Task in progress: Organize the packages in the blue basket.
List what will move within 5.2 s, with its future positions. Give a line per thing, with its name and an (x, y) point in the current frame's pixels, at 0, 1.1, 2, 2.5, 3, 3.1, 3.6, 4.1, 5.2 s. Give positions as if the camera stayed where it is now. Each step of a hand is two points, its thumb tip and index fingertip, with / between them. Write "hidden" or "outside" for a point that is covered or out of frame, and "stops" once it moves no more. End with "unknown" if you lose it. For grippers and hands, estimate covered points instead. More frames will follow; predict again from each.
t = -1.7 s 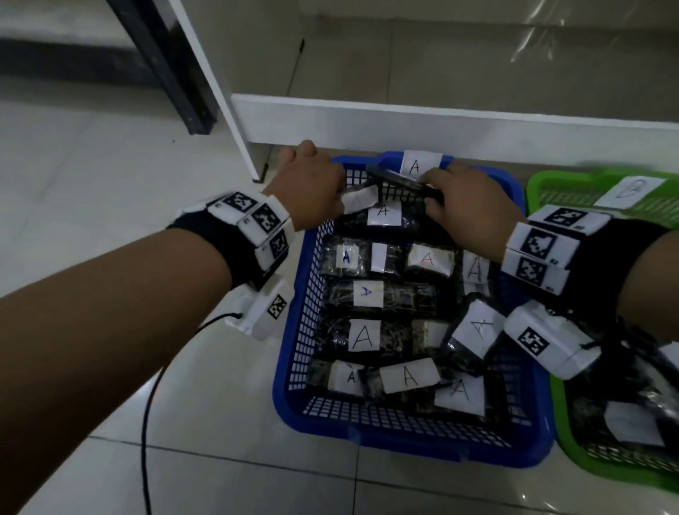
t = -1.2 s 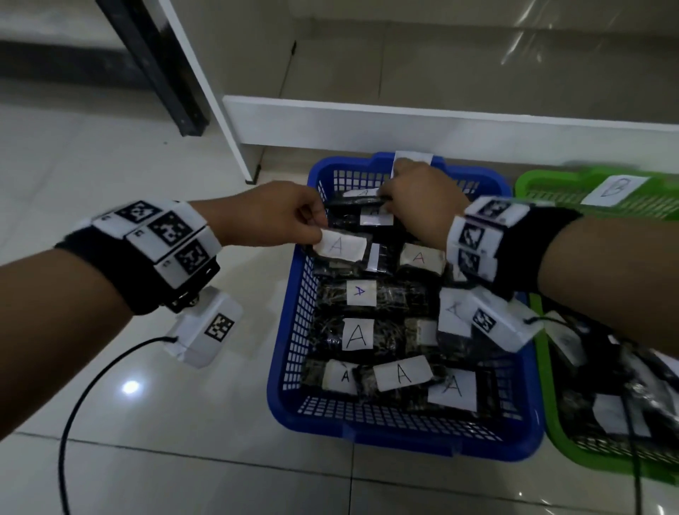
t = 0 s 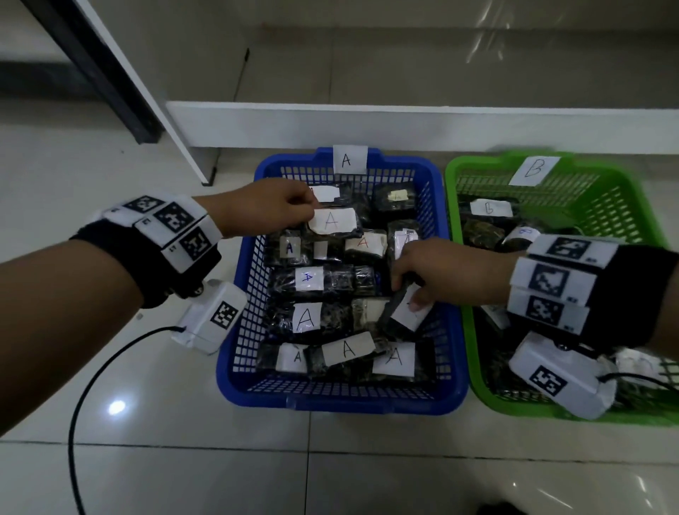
small dark package labeled A: (333, 222) hidden (334, 204) (375, 257) (391, 288) (392, 287) (385, 281) (325, 342) (328, 342)
black package with square A label: (406, 310) (374, 318) (394, 319) stops
dark package with long cream A label: (348, 350) (337, 360) (294, 365) (294, 365) (294, 365) (325, 357) (307, 371) stops
long clear-wrapped package with blue A: (320, 279) (320, 279) (320, 279) (320, 279) (320, 279) (320, 279) (320, 279) (320, 279) (305, 276)
left hand: (313, 208)/(321, 214) (317, 349)/(322, 343) (291, 346)/(298, 326) (289, 291)/(315, 264) (310, 379)/(320, 348) (325, 364)/(335, 332) (324, 343)/(324, 327) (273, 358)/(289, 356) (280, 272)/(292, 248)
right hand: (404, 305)/(390, 284) (346, 345)/(330, 302) (340, 207)/(333, 185) (376, 259)/(360, 239) (398, 319)/(381, 299) (398, 315)/(382, 297) (397, 289)/(372, 282) (335, 343)/(318, 321) (352, 362)/(333, 343)

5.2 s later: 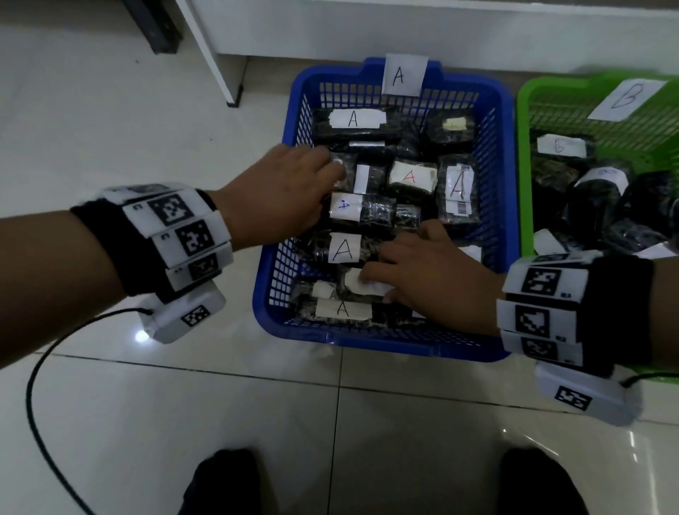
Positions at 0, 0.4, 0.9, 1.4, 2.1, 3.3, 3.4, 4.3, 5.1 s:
long clear-wrapped package with blue A: (350, 208) (349, 199) (422, 157) (423, 160) (367, 183) (370, 188) (370, 187) (379, 186) (376, 186)
small package with red A: (413, 177) (405, 173) (401, 171) (397, 169) hidden (405, 182) (405, 181) hidden (415, 180)
left hand: (320, 204)/(333, 178) (327, 212)/(323, 183) (328, 267)/(347, 220) (324, 263)/(349, 225) (319, 191)/(332, 159) (361, 227)/(380, 165) (361, 227)/(380, 166) (376, 210)/(377, 168) (381, 200)/(374, 158)
right hand: (390, 305)/(371, 284) (392, 179)/(397, 160) (430, 137)/(458, 94) (425, 136)/(424, 96) (371, 178)/(380, 128) (429, 195)/(419, 189) (432, 195)/(421, 188) (397, 184)/(397, 165) (438, 164)/(427, 164)

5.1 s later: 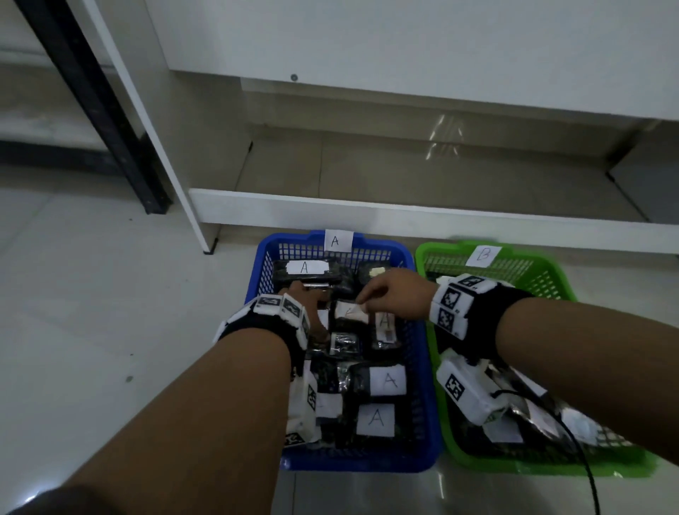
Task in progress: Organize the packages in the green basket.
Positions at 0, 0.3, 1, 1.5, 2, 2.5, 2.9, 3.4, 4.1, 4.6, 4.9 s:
small dark package with faint B label: (452, 285) (452, 285) (452, 285) (452, 285) (469, 286) (472, 287) (473, 282) (482, 282) (498, 283) (516, 283) (521, 283)
rounded black package with blue B: (480, 312) (480, 312) (482, 314) (501, 280) (520, 242) (524, 284) (503, 285) (502, 287) (503, 285) (503, 285) hidden
wide black package with blue B: hidden hidden hidden (515, 315) (515, 315) (515, 315) (515, 315) (515, 315) (511, 317) (518, 301) (519, 292)
left hand: (326, 330)/(320, 296) (361, 269)/(353, 261) (453, 292)/(450, 288) (451, 301)/(446, 296) (465, 293)/(465, 289) (454, 299)/(457, 291) (456, 296)/(459, 269) (459, 302)/(460, 261) (467, 289)/(441, 256) (454, 326)/(459, 302) (460, 308)/(462, 289)
right hand: (364, 305)/(358, 303) (453, 259)/(447, 261) (484, 306)/(467, 302) (510, 277)/(497, 269) (521, 233)/(524, 199) (521, 282)/(496, 257) (514, 295)/(493, 269) (518, 286)/(487, 270) (517, 302)/(499, 299) (525, 303)/(529, 289) (524, 276)/(519, 270)

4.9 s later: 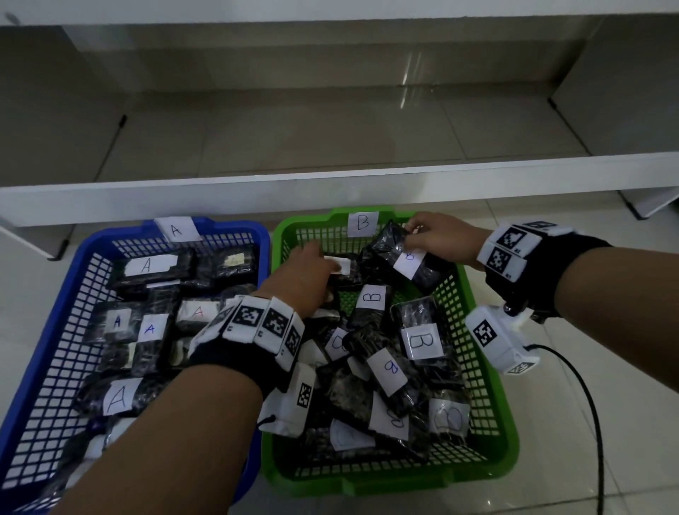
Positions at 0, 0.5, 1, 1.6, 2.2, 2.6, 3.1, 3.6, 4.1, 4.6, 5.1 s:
wide black package with blue B: (408, 260) (404, 258) (420, 259) (429, 256) (415, 267) (407, 265) (404, 261) (329, 257) (326, 263) stops
narrow dark package with blue B: (386, 371) (386, 371) (386, 371) (386, 371) (384, 358) (345, 254) (334, 262) (247, 212) (292, 250) (401, 233) (423, 247)
shiny black package labeled B: (371, 298) (371, 298) (375, 299) (391, 293) (386, 295) stops
left hand: (328, 291)/(336, 267) (322, 289)/(324, 277) (368, 290)/(356, 284) (375, 304)/(386, 278) (350, 354)/(389, 327) (337, 277)/(320, 242) (328, 272)/(311, 244) (247, 233)/(216, 219) (301, 254)/(270, 267) (328, 305)/(316, 288) (323, 301)/(338, 299)
right hand: (399, 244)/(401, 236) (406, 243)/(393, 228) (412, 238)/(399, 231) (429, 230)/(406, 229) (414, 250)/(391, 249) (412, 243)/(395, 247) (410, 238)/(394, 242) (334, 249)/(328, 233) (354, 220)/(351, 227) (396, 220)/(408, 198) (411, 226)/(398, 196)

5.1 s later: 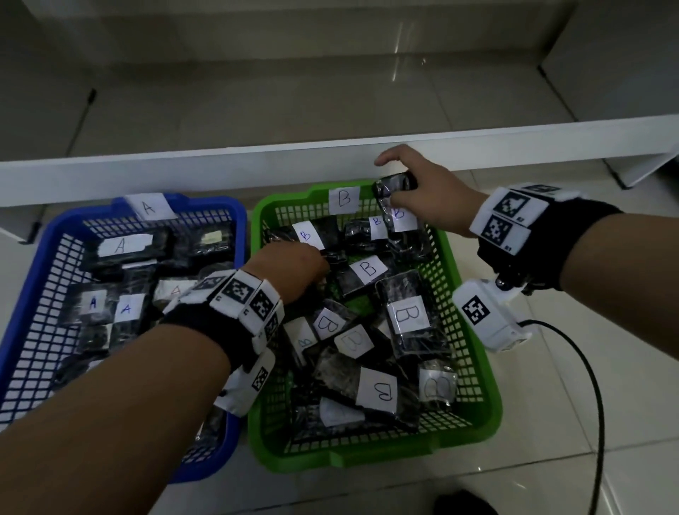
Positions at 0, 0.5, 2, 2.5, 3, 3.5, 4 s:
narrow dark package with blue B: (400, 217) (427, 207) (448, 210) (363, 243) (351, 260) (341, 292) (338, 293)
shiny black package labeled B: (368, 270) (379, 265) (386, 262) (387, 263) (387, 263) hidden hidden
small dark package labeled B: (329, 322) (329, 322) (329, 322) (328, 325) (327, 329) (330, 339) (319, 317)
black package with grayish B label: (353, 342) (353, 342) (353, 342) (353, 342) (352, 350) (343, 355) (332, 362)
left hand: (304, 277)/(320, 275) (351, 273)/(351, 273) (339, 264)/(354, 262) (324, 315)/(335, 303) (336, 311)/(333, 304) (314, 356)/(346, 319) (308, 316)/(315, 301)
right hand: (390, 197)/(376, 166) (422, 184)/(413, 167) (448, 181)/(451, 170) (363, 221)/(364, 200) (345, 240)/(342, 224) (344, 281)/(324, 260) (341, 275)/(337, 276)

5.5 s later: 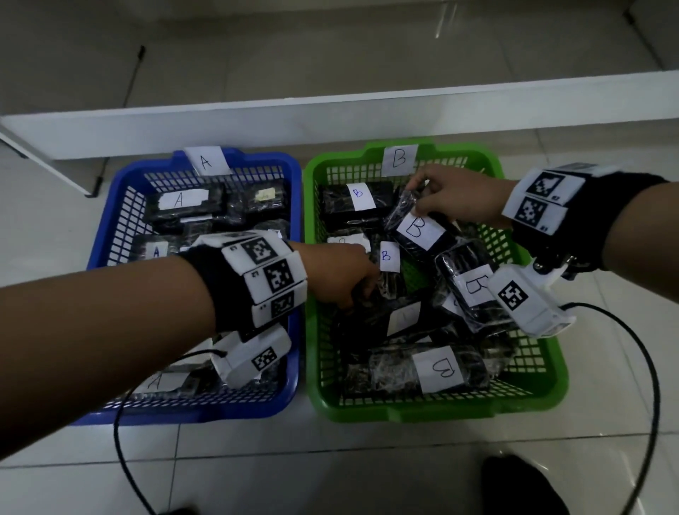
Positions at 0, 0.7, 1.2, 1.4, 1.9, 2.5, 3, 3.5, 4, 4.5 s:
shiny black package labeled B: (420, 228) (418, 231) (417, 235) (416, 236) (412, 236) (411, 236) (410, 236) (397, 234) (388, 214) (366, 254)
small package with cream B label: hidden hidden (355, 279) (363, 286) (374, 271) (349, 289) (355, 288) stops
left hand: (353, 303)/(370, 289) (339, 303)/(370, 273) (352, 253)/(352, 254) (368, 288)/(390, 265) (374, 252)/(353, 242) (353, 263)/(378, 252) (346, 271)/(333, 260) (355, 284)/(383, 253) (336, 166)/(355, 148) (357, 259)/(365, 211)
right hand: (409, 211)/(406, 192) (407, 213)/(405, 196) (404, 219)/(401, 203) (404, 222)/(399, 204) (406, 228)/(401, 203) (407, 228)/(399, 204) (406, 229)/(400, 205) (397, 227)/(398, 219) (381, 198)/(368, 180) (378, 212)/(361, 208)

